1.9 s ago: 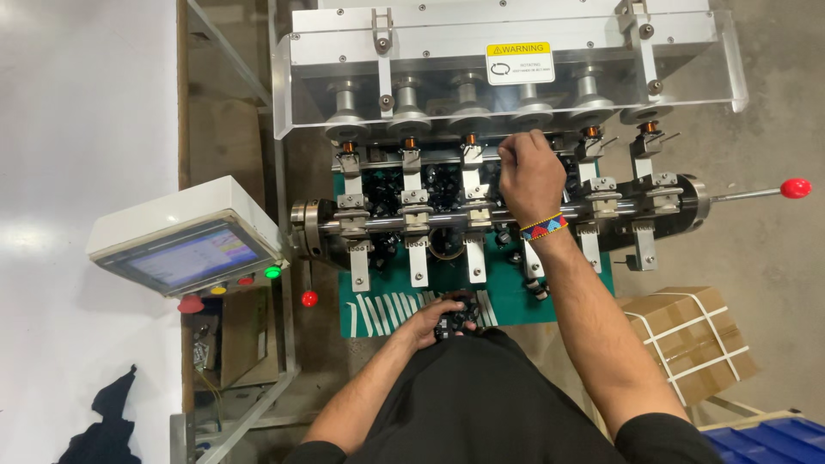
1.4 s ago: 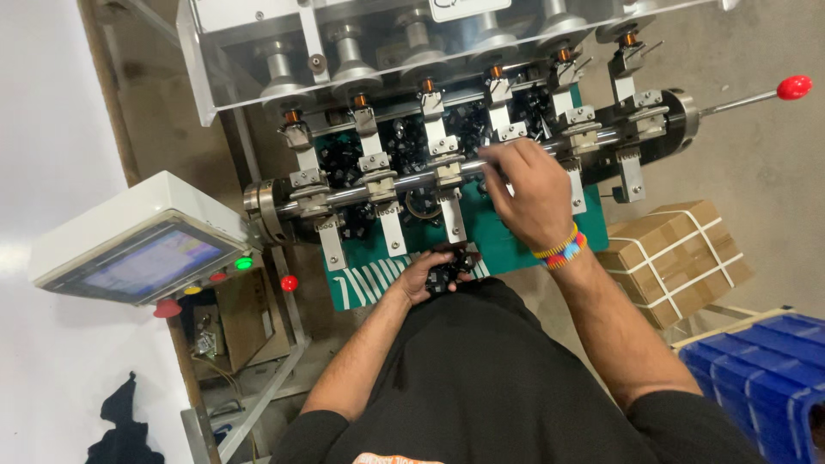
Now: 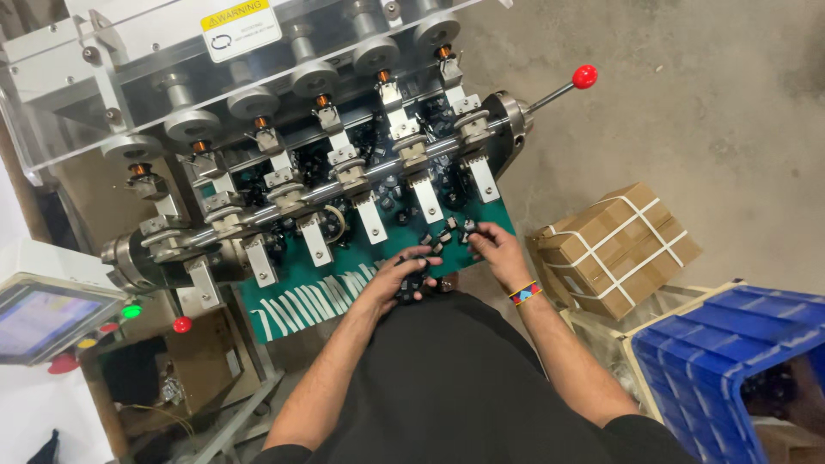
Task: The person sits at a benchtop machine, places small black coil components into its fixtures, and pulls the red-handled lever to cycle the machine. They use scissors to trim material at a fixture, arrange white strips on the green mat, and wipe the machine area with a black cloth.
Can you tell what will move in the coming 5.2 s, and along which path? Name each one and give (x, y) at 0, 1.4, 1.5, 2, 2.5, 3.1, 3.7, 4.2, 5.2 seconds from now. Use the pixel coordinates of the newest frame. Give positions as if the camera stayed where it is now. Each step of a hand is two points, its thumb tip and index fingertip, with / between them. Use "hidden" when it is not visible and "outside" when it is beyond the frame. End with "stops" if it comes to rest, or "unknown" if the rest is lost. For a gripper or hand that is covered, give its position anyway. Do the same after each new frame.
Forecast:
handful of black bobbins: (411, 281) (407, 293) (402, 294) (392, 288) (381, 297) (347, 311) (315, 318) (295, 339) (237, 374)
left hand: (420, 262)/(429, 250) (403, 271)/(401, 258) (396, 272)/(394, 263) (396, 271)/(393, 264) (380, 269)/(385, 278) (351, 304)/(347, 290) (326, 317)/(319, 292) (297, 334)/(302, 319) (235, 359)/(238, 348)
right hand: (472, 236)/(471, 230) (449, 231)/(443, 228) (446, 230)/(441, 231) (441, 231)/(437, 229) (397, 283)/(392, 265) (379, 254)/(380, 253) (339, 308)/(334, 302) (317, 284)/(319, 278) (255, 309)/(257, 308)

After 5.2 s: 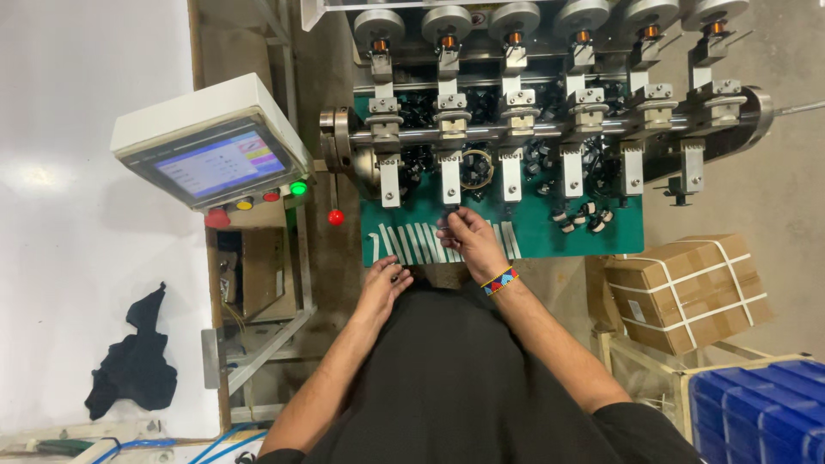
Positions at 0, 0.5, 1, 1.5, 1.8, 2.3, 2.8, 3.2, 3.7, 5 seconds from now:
handful of black bobbins: (394, 276) (408, 256) hidden hidden hidden hidden hidden hidden hidden hidden
handful of taped black coils: (583, 218) (583, 218) (583, 218) (583, 218) (583, 218) (584, 218) (561, 211) (557, 211) (555, 200) (537, 204)
left hand: (399, 261)/(397, 252) (402, 237)/(410, 247) (355, 238)/(372, 254) (379, 270)/(384, 280) (376, 320)/(366, 332) (410, 284)/(409, 295) (463, 313)/(460, 322) (492, 327)/(485, 332) (498, 325)/(494, 331) (460, 379)/(455, 382)
right hand: (455, 216)/(449, 217) (421, 256)/(413, 238) (399, 224)/(395, 225) (397, 212)/(389, 222) (438, 270)/(440, 243) (581, 207)/(611, 191) (578, 222)/(580, 204) (586, 224)/(576, 200) (582, 205)/(583, 187) (541, 226)/(543, 210)

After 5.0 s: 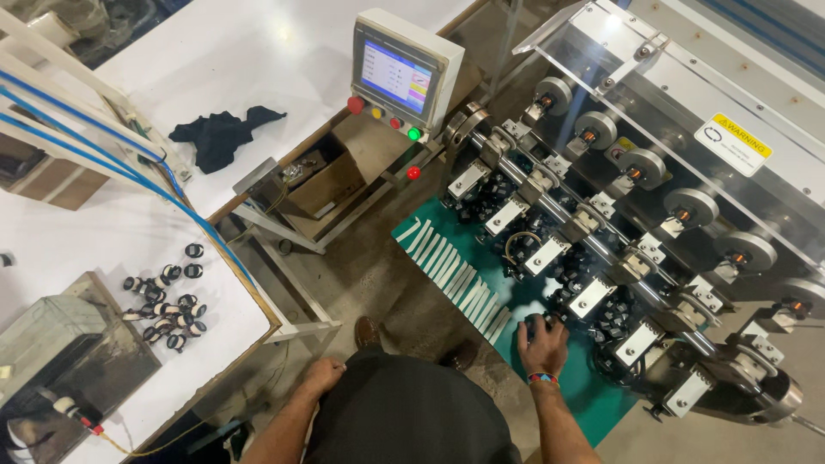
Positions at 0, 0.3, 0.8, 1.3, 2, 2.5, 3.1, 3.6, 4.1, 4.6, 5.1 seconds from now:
black cloth: (219, 137) (219, 137) (219, 137) (219, 137) (219, 137) (219, 137) (219, 137) (219, 137) (219, 137) (219, 137) (249, 131)
handful of taped black coils: (540, 326) (543, 329) (537, 332) (538, 321) (231, 311) hidden hidden hidden hidden hidden hidden
pile of taped black coils: (168, 307) (168, 307) (168, 307) (168, 307) (168, 307) (174, 298) (122, 248) (111, 234) stops
left hand: (355, 361)/(350, 362) (356, 357)/(351, 357) (346, 365)/(341, 367) (333, 355)/(328, 357) (258, 349)/(254, 350) (208, 300)/(148, 297) (119, 230)/(70, 223) (163, 231)/(156, 223) (315, 279)/(316, 265) (282, 175)/(264, 150) (251, 124)/(241, 115)
right hand: (521, 322)/(534, 313) (526, 325)/(538, 317) (522, 327)/(535, 317) (523, 311)/(534, 303) (225, 326)/(217, 314) (226, 307)/(222, 283) (401, 365)/(409, 362) (401, 363)/(409, 361) (434, 364)/(438, 363) (479, 397)/(475, 398) (438, 322)/(444, 322)

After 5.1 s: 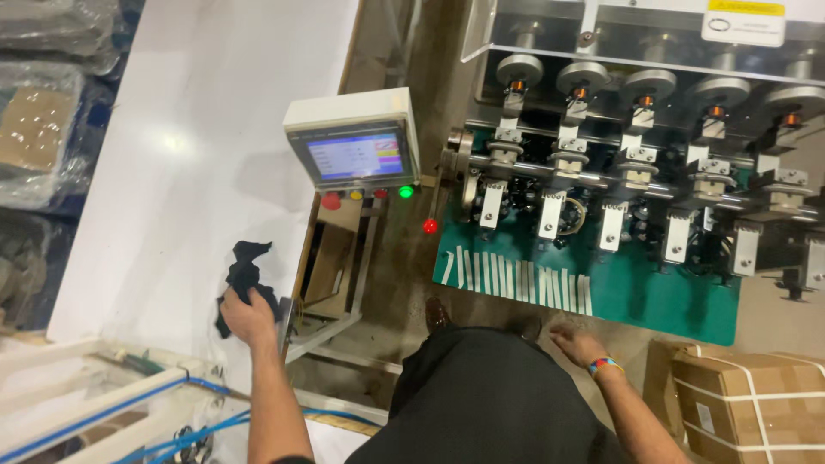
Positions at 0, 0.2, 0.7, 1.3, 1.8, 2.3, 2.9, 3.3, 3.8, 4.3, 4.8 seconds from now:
black cloth: (245, 281) (351, 254) (452, 297) (493, 271) (426, 286) (422, 296) (415, 294) (218, 271) (235, 276) stops
roll of masking tape: (567, 215) (567, 215) (567, 215) (567, 215) (567, 215) (567, 215) (567, 215) (567, 215) (567, 215) (608, 325) (647, 362)
left hand: (254, 283)/(237, 281) (355, 277)/(337, 269) (415, 281)/(419, 245) (441, 303)/(466, 276) (401, 286)/(372, 260) (394, 273)/(390, 253) (385, 277)/(397, 270) (240, 266)/(205, 270) (458, 296)/(449, 285) (626, 332)/(615, 311) (691, 323)/(688, 312)
right hand: (546, 332)/(547, 324) (481, 288)/(474, 284) (416, 292)/(410, 259) (469, 261)/(469, 235) (423, 301)/(411, 273) (407, 314)/(401, 279) (392, 326)/(388, 301) (520, 283)/(518, 256) (585, 224)/(583, 216) (641, 347)/(641, 338) (688, 350)/(666, 362)

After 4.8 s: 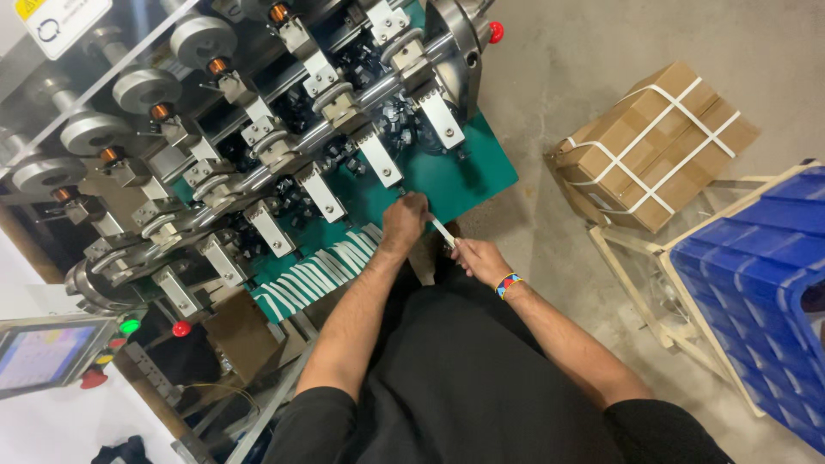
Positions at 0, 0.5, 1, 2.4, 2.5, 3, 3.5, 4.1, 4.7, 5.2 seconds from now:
roll of masking tape: (456, 251) (451, 248) (439, 256) (439, 253) (444, 259) (428, 271) (428, 256) (417, 265) (424, 258) (413, 273)
strip of white tape: (438, 226) (428, 214) stops
left hand: (439, 211)/(426, 206) (421, 193)/(412, 183) (436, 247)/(422, 241) (409, 209)/(394, 190) (409, 216)/(390, 194) (426, 259)/(411, 255) (405, 212)/(392, 200) (413, 270)/(400, 252) (393, 213)/(380, 204) (413, 270)/(400, 263)
right hand: (453, 235)/(450, 255) (433, 222)/(437, 240) (421, 260)/(426, 253) (416, 223)/(420, 244) (422, 232)/(429, 252) (412, 278)/(417, 274) (411, 229)/(411, 249) (398, 276)/(402, 265) (403, 234)/(404, 251) (393, 284)/(398, 272)

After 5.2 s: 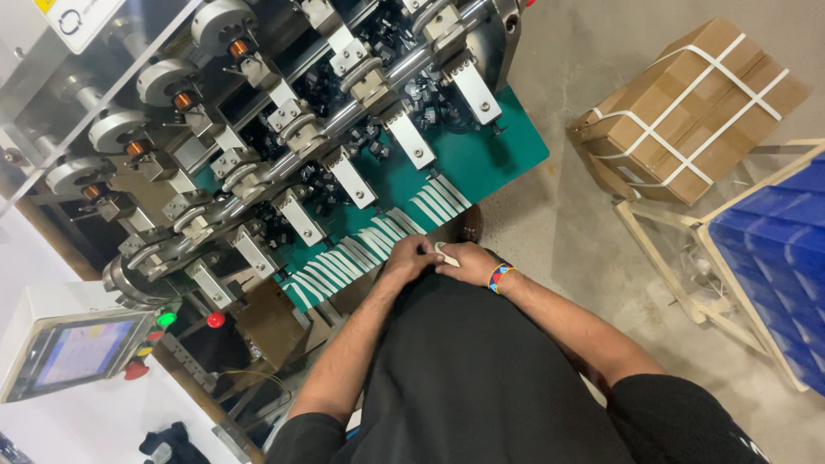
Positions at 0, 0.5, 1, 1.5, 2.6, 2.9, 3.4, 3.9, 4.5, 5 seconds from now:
roll of masking tape: (446, 255) (452, 243) (441, 259) (448, 244) (368, 205) (309, 186) stops
left hand: (447, 252)/(433, 245) (420, 199)/(405, 195) (443, 258)/(427, 248) (409, 197)/(402, 198) (393, 332)/(403, 332) (392, 338)/(402, 335) (392, 323)/(392, 318) (373, 308)/(387, 299) (337, 296)/(354, 291) (327, 294)/(341, 290)
right hand: (429, 267)/(433, 255) (434, 219)/(434, 238) (423, 272)/(425, 252) (430, 228)/(430, 244) (383, 240)/(370, 232) (413, 254)/(389, 242) (544, 290)/(547, 280) (510, 290)/(508, 278) (462, 265)/(462, 248) (467, 245)/(453, 229)

